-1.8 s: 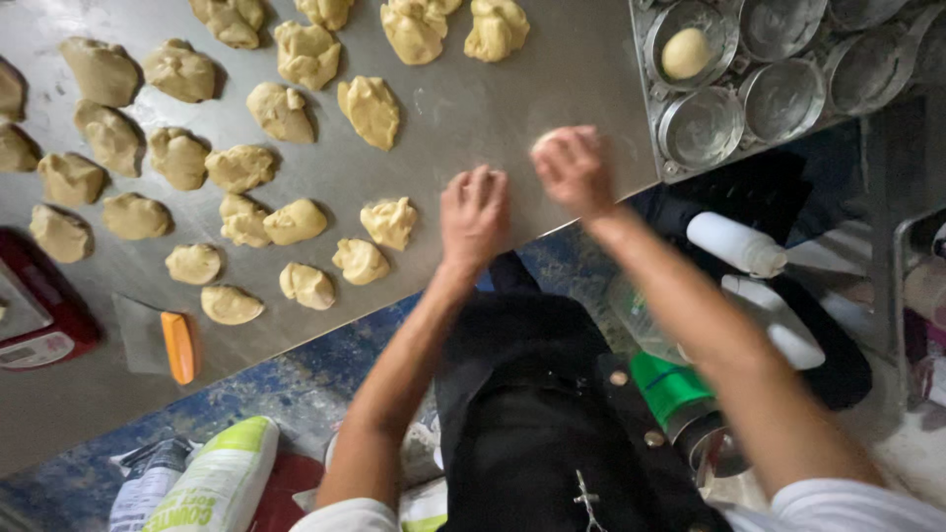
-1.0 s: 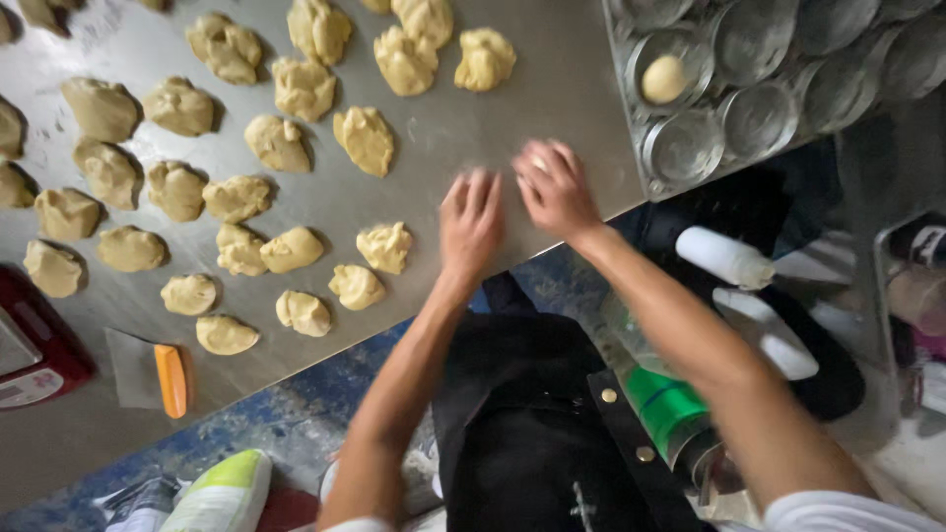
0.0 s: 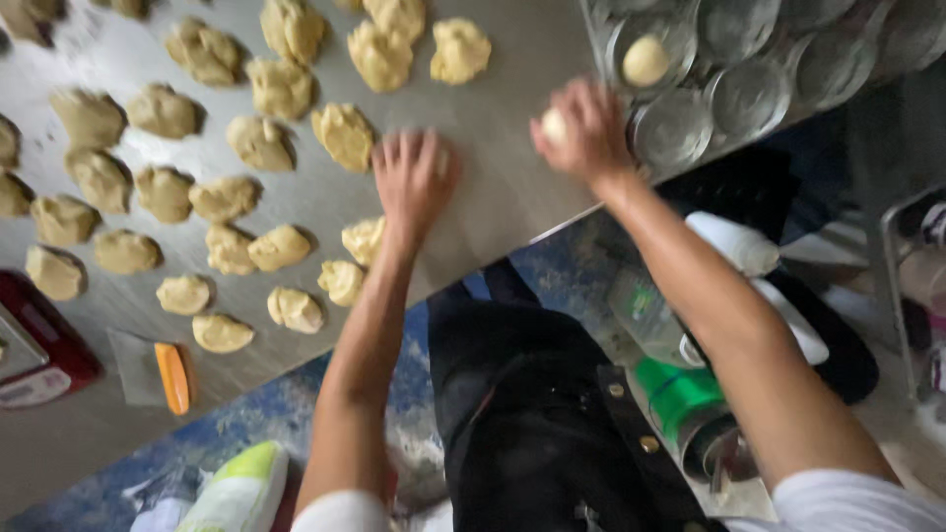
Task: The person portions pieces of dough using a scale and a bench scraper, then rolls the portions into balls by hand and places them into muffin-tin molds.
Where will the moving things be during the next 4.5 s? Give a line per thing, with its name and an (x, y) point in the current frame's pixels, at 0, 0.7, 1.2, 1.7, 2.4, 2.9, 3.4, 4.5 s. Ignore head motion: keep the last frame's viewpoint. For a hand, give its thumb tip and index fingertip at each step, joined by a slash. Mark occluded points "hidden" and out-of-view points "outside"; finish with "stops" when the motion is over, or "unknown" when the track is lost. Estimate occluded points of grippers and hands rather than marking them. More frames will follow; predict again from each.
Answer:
dough ball: (556, 126) (521, 169) (547, 140) outside outside stops
dough ball: (429, 160) (454, 193) (444, 157) (641, 127) (680, 114) (748, 93) stops
dough portion: (460, 50) (460, 50) (460, 50) (460, 50) (460, 50) (476, 105) (491, 165) (496, 128)
dough portion: (364, 239) (364, 239) (364, 239) (364, 239) (364, 239) (410, 238) (455, 220) (405, 228)
left hand: (450, 153)/(435, 138) (475, 190)/(469, 169) (464, 197)/(405, 165) (610, 155)/(607, 126) (579, 170)/(562, 143) (427, 234)/(414, 221) (481, 217)/(456, 195) (443, 213)/(423, 203)
right hand: (528, 121)/(541, 107) (516, 178)/(519, 148) (558, 163)/(593, 98) (736, 5)/outside (644, 45)/(641, 4) (477, 120)/(478, 87) (482, 155)/(488, 131) (474, 132)/(482, 104)

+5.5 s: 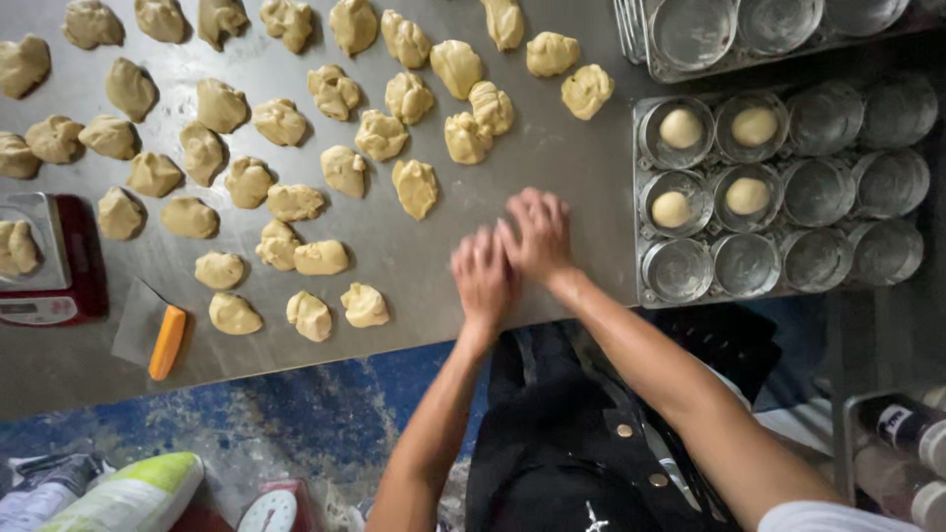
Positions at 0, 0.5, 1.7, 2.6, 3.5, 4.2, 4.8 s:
dough portion: (535, 219) (548, 244) (544, 215) (675, 251) hidden (671, 225) (671, 225)
dough portion: (482, 257) (476, 277) (503, 246) (607, 272) (582, 259) stops
dough portion: (467, 137) (467, 137) (467, 137) (467, 137) (357, 198) (397, 295) (377, 291)
dough portion: (492, 106) (492, 106) (492, 106) (492, 106) (393, 140) (507, 228) (400, 250)
left hand: (507, 263)/(496, 236) (495, 279)/(498, 261) (513, 250)/(512, 230) (617, 291)/(628, 273) (363, 209)/(351, 193) (429, 313)/(388, 278) (239, 338)/(197, 339)
right hand: (504, 228)/(513, 210) (527, 261)/(527, 250) (529, 234)/(532, 208) (668, 255)/(684, 233) (399, 152)/(392, 130) (495, 252)/(493, 216) (436, 283)/(424, 252)

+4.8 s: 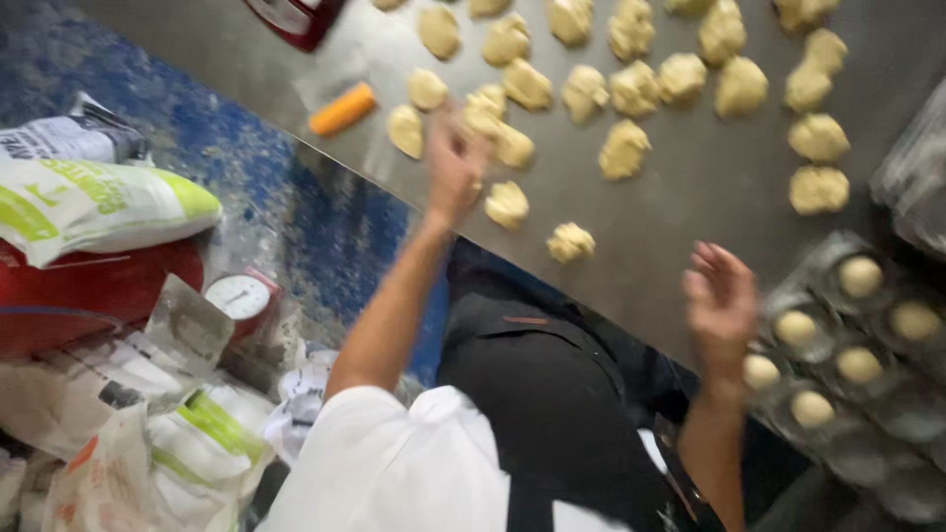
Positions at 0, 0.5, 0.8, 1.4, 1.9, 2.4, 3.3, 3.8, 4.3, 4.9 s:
dough portion: (628, 201) (554, 148) (530, 140) outside outside outside outside stops
ragged dough piece: hidden outside outside (259, 23) (250, 7) stops
left hand: (482, 141)/(450, 105) (424, 3)/outside outside (228, 16)/(250, 7) outside outside outside (444, 64)/(454, 76) (465, 95)/(468, 119) (461, 95)/(453, 120)
right hand: (692, 276)/(712, 247) (536, 129)/(547, 113) (500, 70)/(498, 79) (380, 7)/outside outside outside outside (454, 94)/(471, 86) (443, 91)/(452, 68) (438, 102)/(452, 72)

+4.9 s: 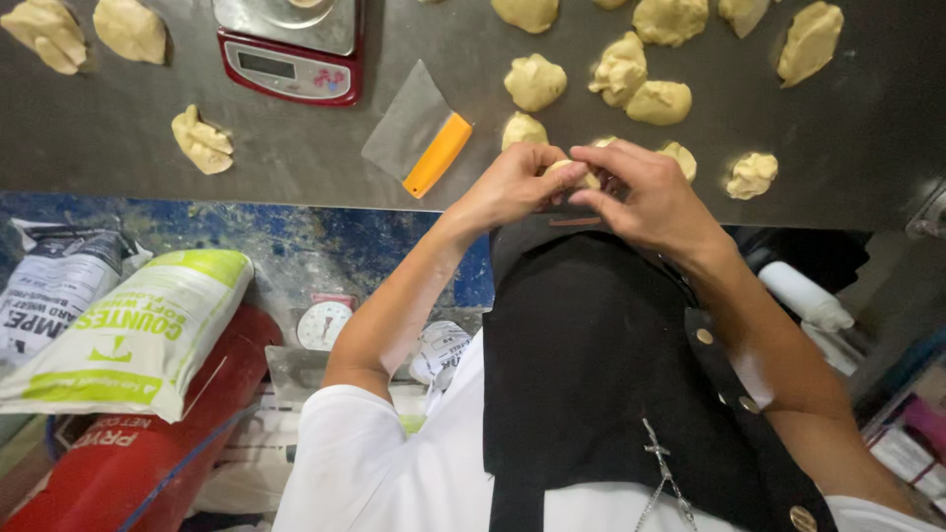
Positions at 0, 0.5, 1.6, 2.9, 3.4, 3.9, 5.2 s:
dough portion: (751, 174) (751, 174) (751, 174) (751, 174) (751, 174) (823, 178) (886, 146)
dough portion: outside outside outside outside outside (295, 2) (875, 148)
small dough scrap: (571, 174) (563, 167) (415, 172) (540, 156) hidden hidden hidden
left hand: (585, 170)/(572, 192) (579, 171)/(578, 182) (417, 173)/(408, 151) (518, 152)/(513, 137) outside outside (812, 171)/(840, 148)
right hand: (577, 201)/(573, 157) (598, 176)/(596, 172) (314, 58)/outside (539, 170)/(533, 155) (897, 149)/(886, 148) (859, 162)/(845, 156) (877, 141)/(901, 119)

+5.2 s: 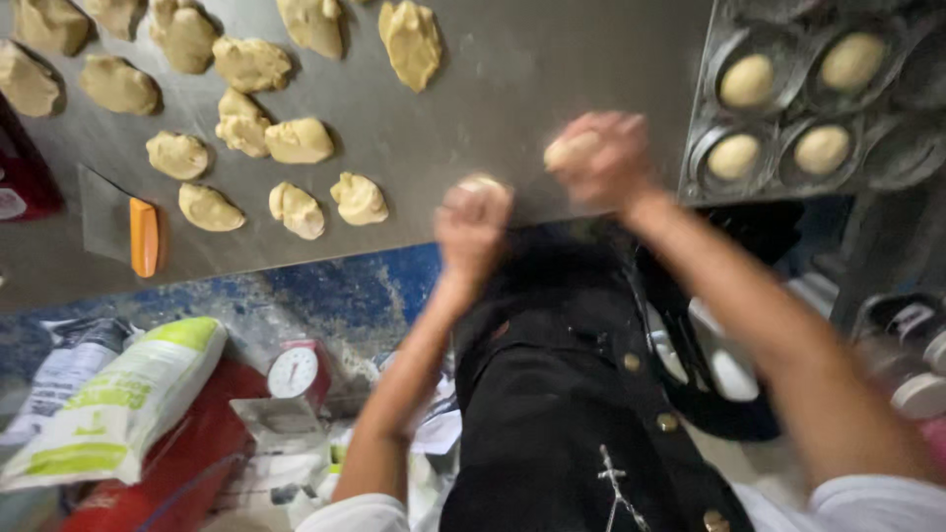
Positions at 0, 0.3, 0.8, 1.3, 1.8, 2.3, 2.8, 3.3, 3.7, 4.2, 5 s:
dough portion: (569, 151) (542, 112) (527, 137) (568, 144) (569, 106) (492, 99) (531, 139) (512, 135) (505, 138) (493, 132) outside
dough portion: (479, 192) (499, 176) (450, 205) (432, 214) (413, 169) (417, 163) (464, 199) (398, 200) (377, 199) (351, 197) (583, 244)
left hand: (497, 206)/(502, 179) (512, 181)/(505, 154) (469, 207)/(469, 187) (454, 214)/(454, 191) (463, 172)/(444, 155) (457, 162)/(441, 144) (518, 183)/(512, 157) (451, 185)/(448, 164) (441, 172)/(432, 154) (430, 169)/(411, 148) (542, 220)/(531, 198)
right hand: (546, 153)/(558, 123) (512, 127)/(524, 100) (497, 154)/(498, 136) (534, 150)/(544, 126) (546, 108)/(570, 82) (478, 104)/(493, 87) (543, 128)/(552, 113) (524, 125)/(532, 112) (531, 121)/(542, 97) (529, 106)/(539, 90) (714, 136)/(749, 99)

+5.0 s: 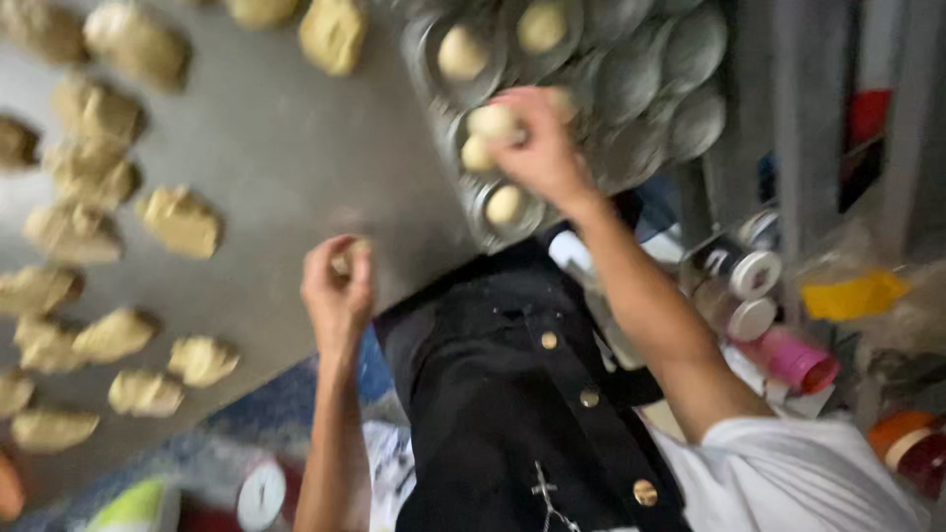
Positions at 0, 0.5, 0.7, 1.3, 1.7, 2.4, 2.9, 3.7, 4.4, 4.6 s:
dough portion: (494, 124) outside outside stops
dough portion: (346, 260) outside outside stops
dough portion: (333, 33) (333, 33) (333, 33) outside (320, 122) (322, 165) (336, 136) (322, 156) (276, 131) (322, 156)
dough portion: (260, 9) outside outside outside (255, 213) (270, 274) (238, 267) (276, 265) (298, 230) (242, 266)
left hand: (366, 248)/(351, 233) (647, 25)/(655, 8) (555, 53)/(558, 3) outside (294, 203)/(258, 190) (301, 283)/(288, 261) (299, 254)/(285, 240) (309, 268)/(302, 247) (319, 224)/(311, 202) (284, 255)/(276, 236)
right hand: (489, 141)/(499, 106) outside (635, 15)/outside (320, 22)/outside (330, 142)/(349, 118) (325, 179)/(310, 161) (344, 152)/(343, 129) (339, 169)/(340, 136) (292, 159)/(293, 129) (336, 171)/(340, 147)

